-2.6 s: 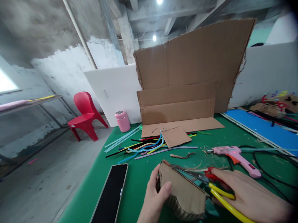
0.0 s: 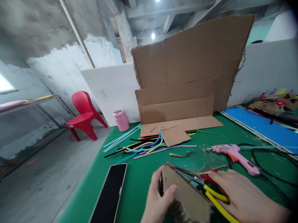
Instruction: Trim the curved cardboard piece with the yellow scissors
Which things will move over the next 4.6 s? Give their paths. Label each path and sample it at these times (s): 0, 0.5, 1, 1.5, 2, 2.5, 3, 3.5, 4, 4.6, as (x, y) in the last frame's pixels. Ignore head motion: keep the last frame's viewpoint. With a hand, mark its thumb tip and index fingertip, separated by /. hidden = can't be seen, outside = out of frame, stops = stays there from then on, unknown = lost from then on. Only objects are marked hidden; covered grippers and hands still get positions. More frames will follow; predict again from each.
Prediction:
yellow and red scissors: (206, 186) (207, 187) (211, 191) (208, 188) (207, 188) (208, 188) (207, 186) (206, 185) (209, 185) (212, 187)
left hand: (173, 184)/(168, 166) (173, 186)/(170, 166) (171, 190)/(174, 167) (172, 187)/(169, 166) (174, 187)/(171, 168) (176, 189)/(172, 169) (175, 190)/(170, 166) (176, 189)/(172, 168) (175, 190)/(174, 170) (163, 187)/(172, 173)
right hand: (213, 194)/(204, 178) (215, 198)/(205, 183) (211, 199)/(206, 198) (215, 198)/(203, 182) (207, 197)/(209, 187) (212, 198)/(211, 194) (212, 199)/(208, 180) (213, 193)/(211, 185) (210, 194)/(213, 188) (215, 199)/(209, 179)

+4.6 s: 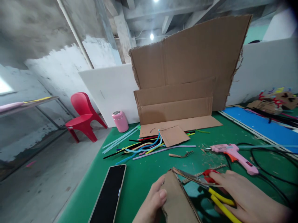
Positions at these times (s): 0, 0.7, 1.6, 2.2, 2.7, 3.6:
yellow and red scissors: (210, 187) (208, 188) (210, 185) (214, 191) (217, 191) (210, 166)
curved corrugated cardboard piece: (179, 201) (182, 203) (178, 202) (178, 206) (176, 208) (171, 198)
left hand: (161, 189)/(170, 174) (165, 195)/(170, 177) (164, 190)/(173, 174) (170, 195)/(176, 179) (168, 197)/(175, 182) (154, 173)/(161, 170)
right hand: (214, 199)/(207, 179) (208, 196)/(209, 187) (210, 201)/(208, 178) (215, 204)/(211, 182) (219, 203)/(217, 190) (205, 163)/(199, 169)

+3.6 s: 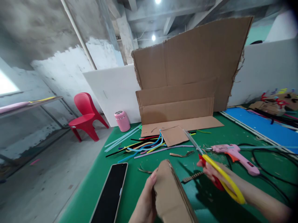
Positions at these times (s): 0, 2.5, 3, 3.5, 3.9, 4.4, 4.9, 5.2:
yellow and red scissors: (210, 165) (214, 166) (221, 166) (225, 170) (223, 172) (216, 166) (214, 171) (214, 172)
curved corrugated cardboard piece: (171, 195) (179, 166) (188, 174) (193, 183) (189, 189) (176, 180) (177, 180) (178, 182)
left hand: (155, 170)/(162, 168) (168, 169)/(167, 163) (183, 180)/(161, 160) (194, 204)/(171, 163) (194, 213)/(175, 169) (182, 194)/(168, 163) (182, 196)/(168, 165) (181, 200)/(167, 165)
right hand: (205, 162)/(200, 168) (208, 168)/(202, 168) (206, 169)/(206, 161) (207, 174)/(209, 164) (209, 179)/(205, 167) (211, 175)/(210, 156) (213, 180)/(211, 158) (212, 181)/(210, 158)

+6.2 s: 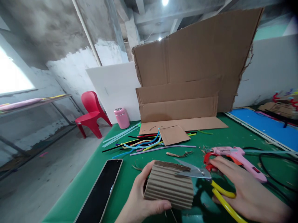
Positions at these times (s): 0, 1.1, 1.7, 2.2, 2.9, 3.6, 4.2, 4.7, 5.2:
yellow and red scissors: (213, 179) (215, 181) (213, 182) (214, 182) (213, 182) (214, 184) stops
curved corrugated cardboard piece: (169, 185) (168, 187) (171, 190) (170, 189) (173, 191) (172, 192) (175, 194) stops
left hand: (168, 207)/(159, 164) (166, 208)/(158, 165) (170, 214)/(162, 167) (170, 213)/(162, 167) (174, 217)/(164, 168) (173, 218)/(165, 168) (176, 222)/(167, 171) outside/(167, 171) unknown
right hand: (212, 189)/(208, 163) (212, 197)/(210, 167) (213, 195)/(208, 165) (215, 195)/(209, 167) (213, 193)/(208, 165) (212, 197)/(209, 169) (211, 194)/(208, 165) (213, 197)/(209, 169) (213, 197)/(208, 169)

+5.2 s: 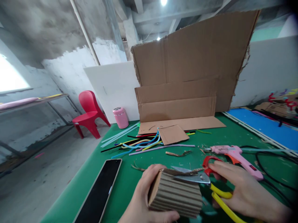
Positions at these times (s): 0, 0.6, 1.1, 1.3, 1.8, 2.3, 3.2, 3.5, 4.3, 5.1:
yellow and red scissors: (212, 183) (212, 183) (209, 181) (208, 187) (205, 192) (204, 188) (207, 181) (208, 183) (209, 185) (207, 182)
curved corrugated cardboard piece: (176, 194) (176, 194) (190, 201) (190, 201) (190, 201) (190, 201) (170, 181) (173, 183) (175, 187) (173, 187)
right hand: (212, 194)/(206, 167) (213, 192)/(205, 165) (213, 186)/(207, 166) (215, 191)/(206, 172) (210, 201)/(201, 181) (207, 194)/(198, 175) (208, 192)/(204, 162) (208, 193)/(205, 164) (210, 195)/(207, 168) (208, 193)/(203, 165)

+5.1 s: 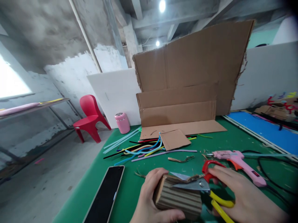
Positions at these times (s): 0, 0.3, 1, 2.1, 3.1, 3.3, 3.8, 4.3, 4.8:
yellow and red scissors: (211, 189) (209, 187) (205, 185) (205, 186) (205, 188) stops
left hand: outside/(168, 174) (182, 220)/(168, 174) (179, 215)/(169, 174) (178, 217)/(169, 175) (181, 222)/(170, 177) (180, 221)/(169, 176) outside/(170, 178) outside/(171, 178) outside/(172, 179)
right hand: (213, 201)/(206, 172) (213, 201)/(204, 168) (208, 200)/(201, 167) (207, 200)/(201, 172) (204, 201)/(203, 181) (204, 201)/(204, 182) (206, 192)/(198, 173) (205, 193)/(201, 180) (202, 194)/(206, 188)

